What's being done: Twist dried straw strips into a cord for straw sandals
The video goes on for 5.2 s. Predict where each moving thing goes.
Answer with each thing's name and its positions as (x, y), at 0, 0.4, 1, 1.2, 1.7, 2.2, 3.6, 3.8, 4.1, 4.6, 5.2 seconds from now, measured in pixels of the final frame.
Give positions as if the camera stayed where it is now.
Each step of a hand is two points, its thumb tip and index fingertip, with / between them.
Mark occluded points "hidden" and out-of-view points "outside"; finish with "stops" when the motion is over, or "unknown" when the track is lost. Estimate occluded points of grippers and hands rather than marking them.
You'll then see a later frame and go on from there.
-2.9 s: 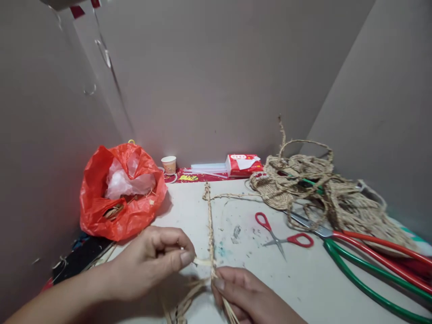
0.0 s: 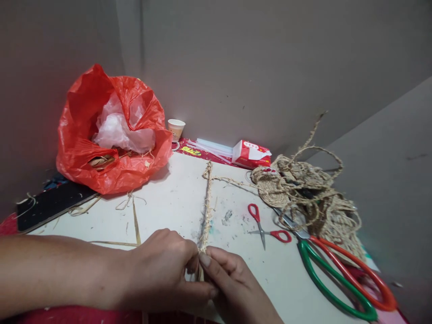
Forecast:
braided straw cord: (205, 227) (209, 222) (207, 220) (207, 218) (212, 219) (208, 220) (207, 226) (208, 226) (208, 224) stops
flat dried straw strip: (138, 236) (138, 236) (138, 236) (138, 236) (138, 236) (138, 236) hidden (122, 257) (112, 266) (146, 306) (155, 301)
left hand: (207, 282)/(188, 284) (211, 273)/(214, 280) (221, 292)/(218, 283) (220, 286)/(215, 277) (205, 276)/(204, 267) (202, 257)/(201, 264) unknown
right hand: (200, 252)/(205, 279) (200, 254)/(201, 274) (198, 256)/(193, 269) (200, 255)/(198, 272) (202, 249)/(204, 274) (211, 245)/(229, 280) (206, 258)/(213, 266) (206, 259)/(210, 264) (206, 261)/(208, 266) (204, 261)/(209, 266) (208, 257)/(213, 261)

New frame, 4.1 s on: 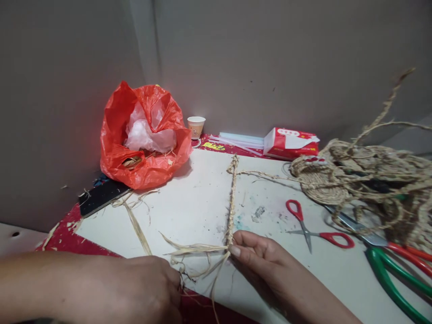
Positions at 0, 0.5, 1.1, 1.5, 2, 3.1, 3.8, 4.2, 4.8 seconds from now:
braided straw cord: (232, 216) (231, 215) (233, 214) (232, 213) (232, 211) (232, 211) (232, 212) (241, 207) (235, 217)
flat dried straw strip: (145, 245) (173, 275) (179, 275) (179, 273) (178, 268) (178, 267) (177, 268) hidden hidden
left hand: outside (184, 283)/(180, 297) (230, 254)/(224, 254) (227, 246)/(220, 244) (230, 240)/(222, 238) (230, 232)/(219, 234) (230, 241)/(223, 245) (224, 242)/(220, 244) (229, 275)/(231, 269)
right hand: (230, 250)/(234, 257) (228, 250)/(235, 258) (232, 246)/(239, 253) (232, 241)/(236, 253) (233, 243)/(238, 256) (233, 244)/(227, 256) (231, 244)/(236, 261) (223, 242)/(244, 265) (223, 251)/(242, 277)

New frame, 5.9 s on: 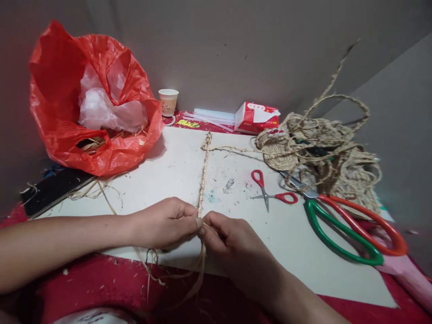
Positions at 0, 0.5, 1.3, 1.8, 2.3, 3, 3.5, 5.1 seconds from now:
braided straw cord: (202, 187) (199, 189) (202, 189) (200, 190) (201, 185) (199, 189) (202, 189) (207, 194)
thin dried straw strip: (113, 211) (113, 211) (113, 211) (113, 211) (113, 211) (113, 211) (113, 211) (137, 252)
left hand: (202, 223)/(188, 236) (200, 225)/(189, 238) (206, 228)/(197, 245) (208, 224)/(203, 242) (202, 228)/(198, 247) (183, 255)/(191, 250) unknown
right hand: (198, 225)/(211, 242) (203, 227)/(208, 244) (209, 256)/(196, 253) (222, 216)/(211, 215) (198, 220)/(212, 247) (191, 224)/(203, 248) (202, 222)/(202, 242) (206, 227)/(210, 244)

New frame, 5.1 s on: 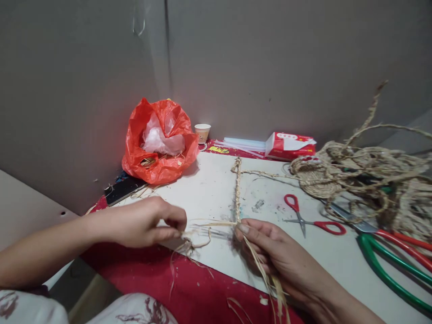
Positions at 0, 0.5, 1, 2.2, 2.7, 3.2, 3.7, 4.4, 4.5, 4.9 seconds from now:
braided straw cord: (238, 200) (239, 199) (239, 199) (235, 196) (228, 199) (227, 199) (228, 203) (222, 200) (223, 200) (216, 204)
thin dried straw strip: (181, 236) (202, 208) (184, 170) (228, 221) hidden hidden hidden hidden hidden hidden
left hand: (179, 238)/(181, 243) (206, 210)/(202, 215) (190, 169)/(192, 170) (235, 224)/(227, 222) (230, 229)/(224, 226) (229, 230)/(224, 232) (225, 232)/(222, 231) (225, 230)/(218, 231) (226, 230)/(219, 231) (224, 232)/(211, 232)
right hand: (236, 224)/(240, 241) (235, 221)/(240, 239) (236, 221)/(241, 238) (234, 220)/(236, 237) (229, 225)/(233, 242) (227, 227)/(234, 244) (231, 234)/(230, 244) (223, 241)/(224, 250) (228, 245)/(227, 248) (201, 296)/(197, 292)

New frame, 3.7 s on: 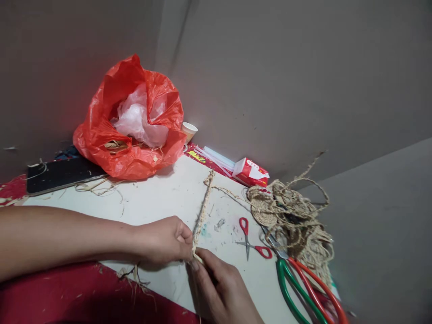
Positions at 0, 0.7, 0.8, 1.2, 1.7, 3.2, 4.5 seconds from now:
braided straw cord: (200, 223) (197, 221) (197, 221) (193, 229) (197, 219) (209, 229) (203, 227)
left hand: (191, 258)/(187, 257) (195, 263)/(185, 260) (196, 264)/(186, 261) (195, 269)/(177, 262) (196, 262)/(186, 266) (193, 252)/(199, 252) (199, 262)/(189, 271)
right hand: (196, 262)/(190, 271) (186, 269)/(182, 275) (190, 274)/(185, 272) outside (189, 248)/(184, 279) (201, 261)/(200, 285) (200, 266)/(205, 292)

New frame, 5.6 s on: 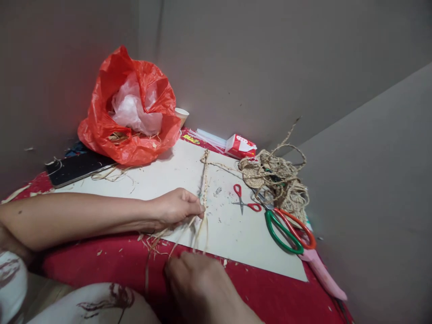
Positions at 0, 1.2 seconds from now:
braided straw cord: (204, 191) (196, 187)
left hand: (208, 211)/(202, 217) (199, 214)/(191, 215)
right hand: (176, 273)/(176, 283) (307, 223)/(304, 231)

